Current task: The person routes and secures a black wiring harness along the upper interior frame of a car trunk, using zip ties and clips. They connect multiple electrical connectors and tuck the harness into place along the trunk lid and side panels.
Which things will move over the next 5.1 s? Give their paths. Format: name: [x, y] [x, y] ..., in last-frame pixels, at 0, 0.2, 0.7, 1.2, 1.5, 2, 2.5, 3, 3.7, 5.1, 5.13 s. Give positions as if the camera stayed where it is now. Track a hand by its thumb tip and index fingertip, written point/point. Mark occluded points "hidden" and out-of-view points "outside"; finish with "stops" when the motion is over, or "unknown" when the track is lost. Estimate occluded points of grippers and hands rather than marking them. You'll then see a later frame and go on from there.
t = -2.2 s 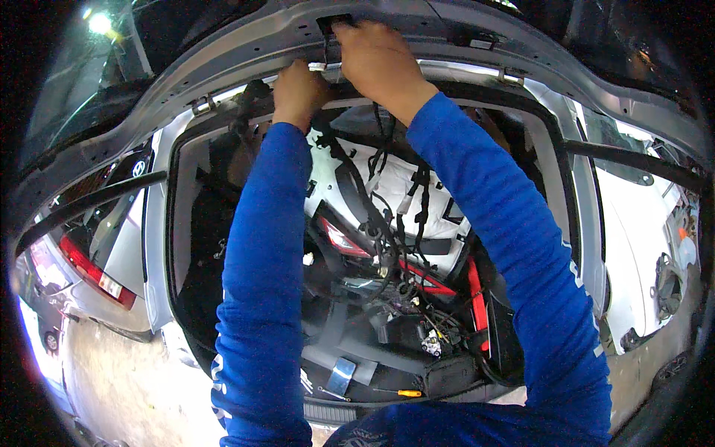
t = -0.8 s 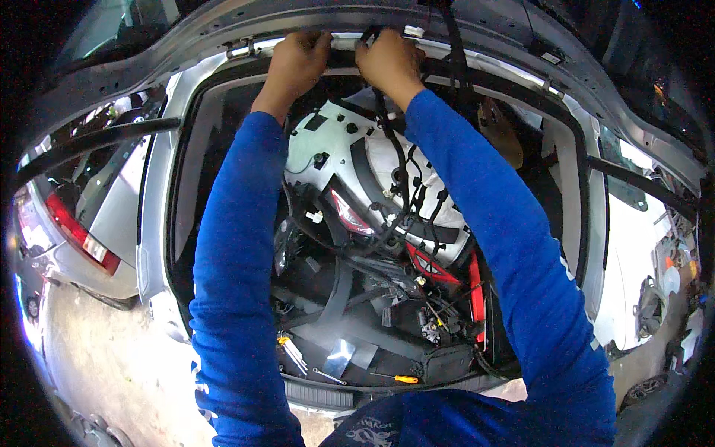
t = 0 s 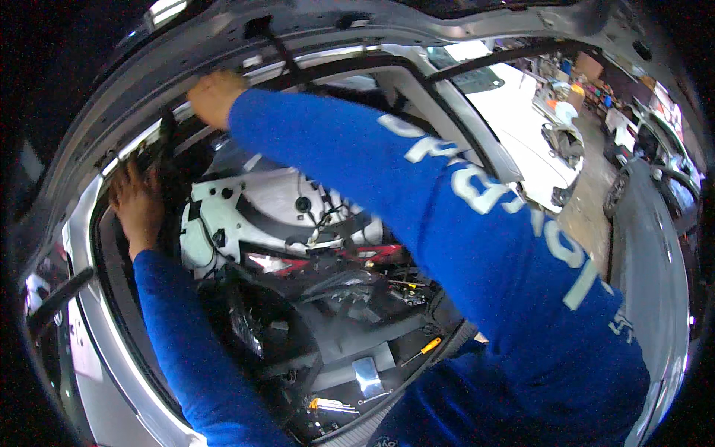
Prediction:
black wiring harness with white connectors: [304, 95] [319, 154] [337, 142] [319, 137] [310, 153] [307, 152] [287, 163] [299, 163] [296, 167] [290, 153] [288, 150]
left hand: [152, 174]/[135, 156] [157, 165]/[137, 149] [160, 153]/[134, 141] [159, 167]/[134, 153] [162, 162]/[140, 150] [162, 168]/[138, 156] [250, 212]/[236, 211] [265, 233]/[260, 223] [265, 239]/[258, 232] [277, 227]/[268, 235] [276, 228]/[268, 236]
right hand: [201, 106]/[201, 102] [227, 98]/[230, 92] [234, 80]/[240, 73] [252, 95]/[243, 84] [257, 110]/[249, 96] [233, 100]/[238, 91] [260, 192]/[243, 183] [279, 213]/[263, 207] [274, 217]/[262, 215] [281, 211]/[265, 208] [282, 211]/[266, 208]

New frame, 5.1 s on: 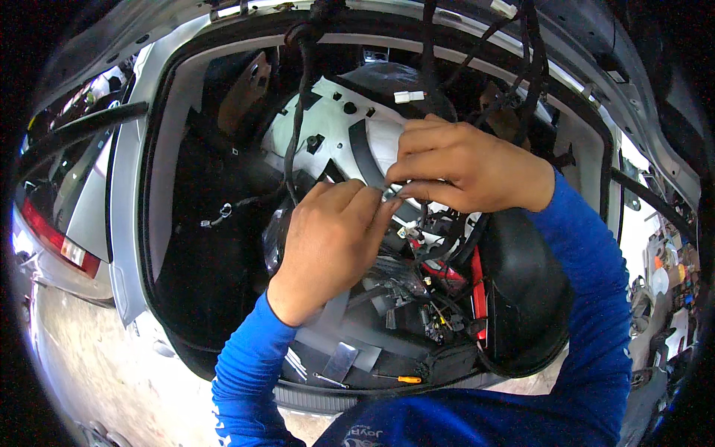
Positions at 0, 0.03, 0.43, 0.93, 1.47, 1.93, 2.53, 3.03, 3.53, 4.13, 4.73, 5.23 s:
black wiring harness with white connectors: [469, 140] [469, 134] [474, 133] [473, 133] [475, 135] [472, 137] [465, 129] [459, 133] [461, 130] [477, 120] [447, 121] [478, 133]
left hand: [388, 206]/[372, 208] [386, 206]/[370, 208] [385, 206]/[371, 211] [370, 188]/[366, 162] [382, 173]/[381, 158] [385, 172]/[387, 159] [373, 189]/[366, 168] [379, 198]/[372, 190] [386, 198]/[377, 190] [369, 208]/[355, 173] [397, 13]/outside [395, 22]/[372, 3]
right hand: [407, 195]/[392, 178] [408, 196]/[393, 178] [418, 188]/[405, 174] [414, 167]/[404, 151] [408, 164]/[398, 150] [412, 164]/[397, 153] [410, 164]/[395, 150] [389, 180]/[399, 172] [401, 184]/[408, 176] [415, 148]/[424, 156] [419, 51]/[413, 61] [447, 72]/[450, 92]

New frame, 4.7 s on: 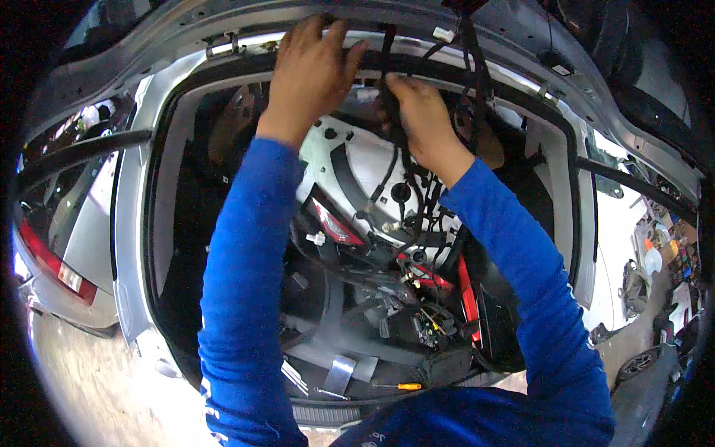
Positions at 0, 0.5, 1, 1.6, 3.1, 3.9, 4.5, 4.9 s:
black wiring harness with white connectors: [413, 140] [440, 146] [413, 135] [428, 116] [462, 123] [464, 129] [465, 144] [459, 150]
left hand: [362, 51]/[344, 33] [362, 58]/[342, 41] [369, 52]/[338, 42] [383, 80]/[358, 56] [417, 99]/[416, 111] [406, 148]/[400, 142] [452, 176]/[424, 136] [439, 178]/[434, 174]
right hand: [384, 82]/[381, 90] [407, 98]/[413, 114] [382, 157]/[393, 143] [435, 117]/[440, 98] [455, 30]/[464, 33] [451, 13]/[450, 22] [456, 96]/[446, 91] [448, 113]/[437, 120]

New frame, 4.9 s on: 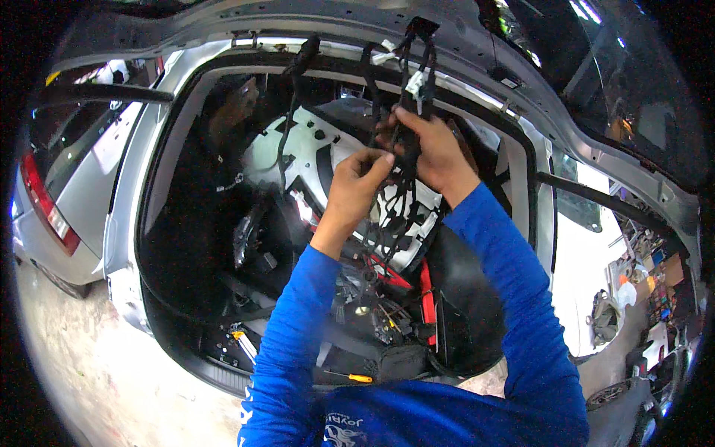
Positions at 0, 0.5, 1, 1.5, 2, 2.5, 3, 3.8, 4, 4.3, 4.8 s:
black wiring harness with white connectors: [408, 140] [401, 138] [471, 131] [508, 121] [496, 125] [454, 100] [438, 88] [458, 83] [440, 75] [417, 71] [383, 85]
left hand: [388, 158]/[388, 159] [389, 158]/[393, 172] [384, 76]/[356, 66] [390, 63]/[384, 60] [349, 46]/[343, 49] [351, 110]/[342, 100] [365, 131]/[356, 117] [370, 57]/[368, 54] [365, 55]/[362, 49] [362, 52]/[355, 46] [355, 62]/[352, 52]
right hand: [401, 110]/[393, 115] [389, 139]/[387, 133] [456, 87]/[461, 83] [487, 81]/[493, 75] [481, 77]/[490, 88] [439, 54]/[450, 49] [428, 42]/[454, 35] [444, 41]/[462, 29] [433, 40]/[453, 30] [427, 40]/[441, 35] [374, 65]/[399, 65]

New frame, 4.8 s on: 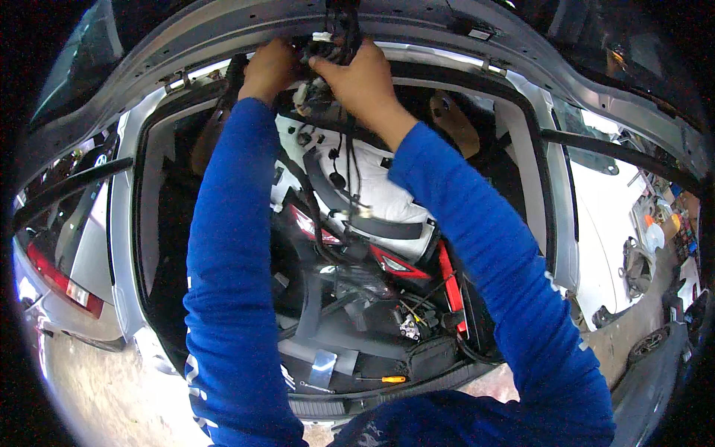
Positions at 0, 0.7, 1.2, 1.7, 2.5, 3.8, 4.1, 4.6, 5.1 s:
black wiring harness with white connectors: [335, 78] [357, 69] [345, 71] [341, 80] [365, 91] [361, 87] [356, 82] [364, 79] [357, 94]
left hand: [300, 62]/[294, 51] [294, 46]/[280, 46] [297, 55]/[295, 47] [304, 82]/[289, 61] [310, 67]/[295, 57] [333, 85]/[333, 81] [328, 78]/[322, 75] [321, 63]/[316, 64] [366, 49]/[367, 58]
right hand: [310, 62]/[342, 51] [342, 54]/[351, 37] [327, 12]/[341, 12] [343, 38]/[329, 51] [375, 87]/[368, 79] [352, 49]/[345, 54] [358, 55]/[349, 54] [373, 92]/[368, 75] [363, 92]/[370, 76]

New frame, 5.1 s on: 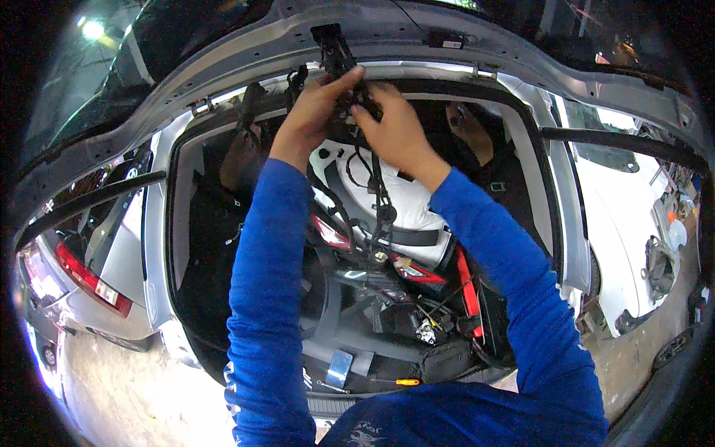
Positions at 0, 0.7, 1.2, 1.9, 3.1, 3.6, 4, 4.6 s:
black wiring harness with white connectors: [352, 112] [345, 139] [363, 133] [368, 131] [364, 140] [369, 141] [365, 144] [365, 148]
left hand: [355, 72]/[360, 79] [339, 104]/[345, 106] [355, 102]/[359, 107] [355, 99]/[379, 107] [368, 101]/[369, 98] [368, 103]/[366, 99] [366, 108]/[362, 103] [367, 108]/[360, 104]
right hand: [356, 110]/[362, 95] [348, 179]/[355, 160] [378, 125]/[394, 108] [374, 146]/[394, 131] [381, 126]/[373, 137] [378, 113]/[367, 129] [379, 140]/[373, 150] [378, 167]/[388, 171]

